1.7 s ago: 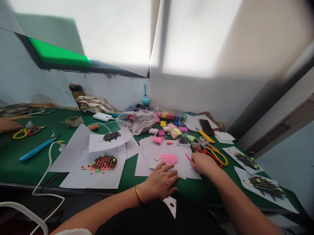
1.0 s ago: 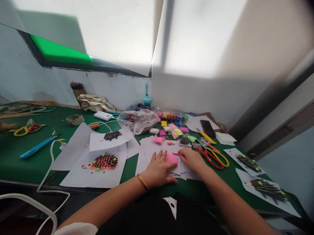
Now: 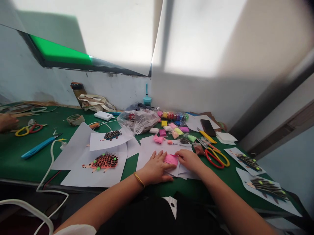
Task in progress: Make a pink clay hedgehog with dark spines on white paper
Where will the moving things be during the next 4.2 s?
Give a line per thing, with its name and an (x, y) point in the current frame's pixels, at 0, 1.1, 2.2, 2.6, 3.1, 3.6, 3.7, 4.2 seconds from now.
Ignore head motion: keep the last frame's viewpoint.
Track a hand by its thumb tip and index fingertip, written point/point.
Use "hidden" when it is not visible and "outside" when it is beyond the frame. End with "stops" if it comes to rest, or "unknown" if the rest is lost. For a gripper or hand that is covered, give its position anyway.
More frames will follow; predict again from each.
pink plastic sculpting tool: (177, 156) (175, 154) (171, 154) (168, 152) (172, 154) (170, 154) (171, 154) (174, 156)
left hand: (173, 182)/(176, 166) (162, 168)/(160, 147) stops
right hand: (179, 157)/(175, 155) (178, 155)/(174, 155) (171, 153)/(167, 153) (170, 152)/(166, 153) (173, 153)/(169, 154) (172, 154)/(167, 154) (173, 154)/(168, 154) (176, 156)/(173, 156)

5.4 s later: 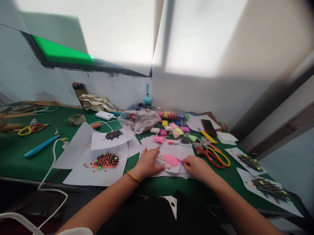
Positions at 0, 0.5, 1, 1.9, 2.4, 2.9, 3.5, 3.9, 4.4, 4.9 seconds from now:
pink plastic sculpting tool: (183, 163) (183, 164) (184, 163) (185, 165) (181, 159) (182, 163) (183, 167) (181, 168) (181, 170) (186, 156)
left hand: (164, 169)/(161, 147) (167, 171)/(163, 149) (168, 178)/(170, 152) (171, 177)/(171, 153) (172, 174)/(170, 152) (172, 174)/(169, 151) (172, 174)/(169, 151) (168, 174)/(169, 148) (168, 174)/(168, 149) (168, 171)/(169, 150)
right hand: (184, 163)/(181, 166) (185, 165)/(184, 168) (184, 164)/(180, 161) (187, 167)/(184, 167) (182, 161)/(178, 158) (183, 164)/(179, 161) (183, 168)/(180, 168) (190, 168)/(186, 170) (187, 169)/(186, 173) (189, 157)/(185, 154)

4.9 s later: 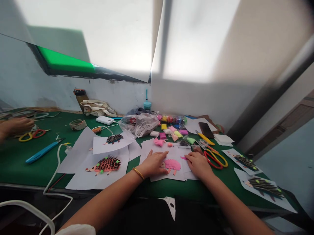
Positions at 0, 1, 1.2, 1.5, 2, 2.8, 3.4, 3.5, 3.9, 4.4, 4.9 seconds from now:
white paper with pink clay hedgehog: (171, 165) (170, 154) (170, 154) (171, 155) (171, 156) (170, 157) (169, 157) stops
left hand: (168, 173)/(169, 152) (161, 148)/(161, 146) (165, 149)/(166, 148) (167, 150)/(165, 153) (169, 149)/(166, 153) (172, 148)/(169, 152) stops
right hand: (188, 158)/(184, 156) (180, 147)/(175, 149) (180, 148)/(175, 149) (180, 149)/(174, 149) (179, 149)/(175, 153) (178, 150)/(175, 155) (177, 151)/(173, 155) (177, 152)/(173, 155) (177, 152)/(173, 156) (177, 151)/(175, 160) (175, 154)/(175, 161)

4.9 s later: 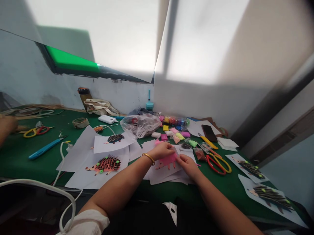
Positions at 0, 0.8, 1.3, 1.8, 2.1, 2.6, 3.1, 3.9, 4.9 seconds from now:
left hand: (174, 152)/(170, 153) (171, 154)/(168, 155) (175, 150)/(170, 155) (170, 156)/(164, 156) (172, 156)/(165, 156) (174, 153)/(171, 154) (169, 155)/(162, 155) (168, 155)/(161, 155) (171, 154)/(167, 155)

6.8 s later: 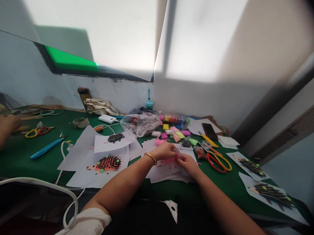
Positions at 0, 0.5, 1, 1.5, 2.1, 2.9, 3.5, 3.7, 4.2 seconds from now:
left hand: (177, 155)/(173, 155) (177, 156)/(169, 155) (175, 156)/(168, 156) (176, 155)/(172, 156) (173, 159)/(169, 156) (165, 174)/(164, 154) stops
right hand: (175, 158)/(177, 163) (177, 156)/(176, 163) (174, 158)/(174, 160) (176, 157)/(176, 162) (176, 156)/(173, 157) (180, 162)/(176, 157) (174, 166)/(172, 158) (174, 166)/(171, 159) (173, 166)/(168, 160)

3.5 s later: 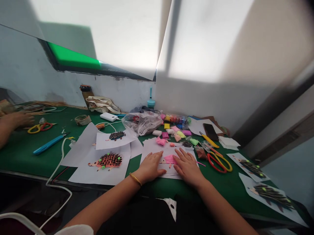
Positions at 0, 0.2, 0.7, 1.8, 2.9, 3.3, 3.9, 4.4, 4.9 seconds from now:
right hand: (175, 165)/(172, 157) (175, 165)/(171, 158) (173, 165)/(169, 159) (175, 158)/(170, 157) (173, 165)/(167, 166) (173, 165)/(167, 165) (174, 162)/(168, 162) (175, 163)/(170, 164) (178, 163)/(174, 166)

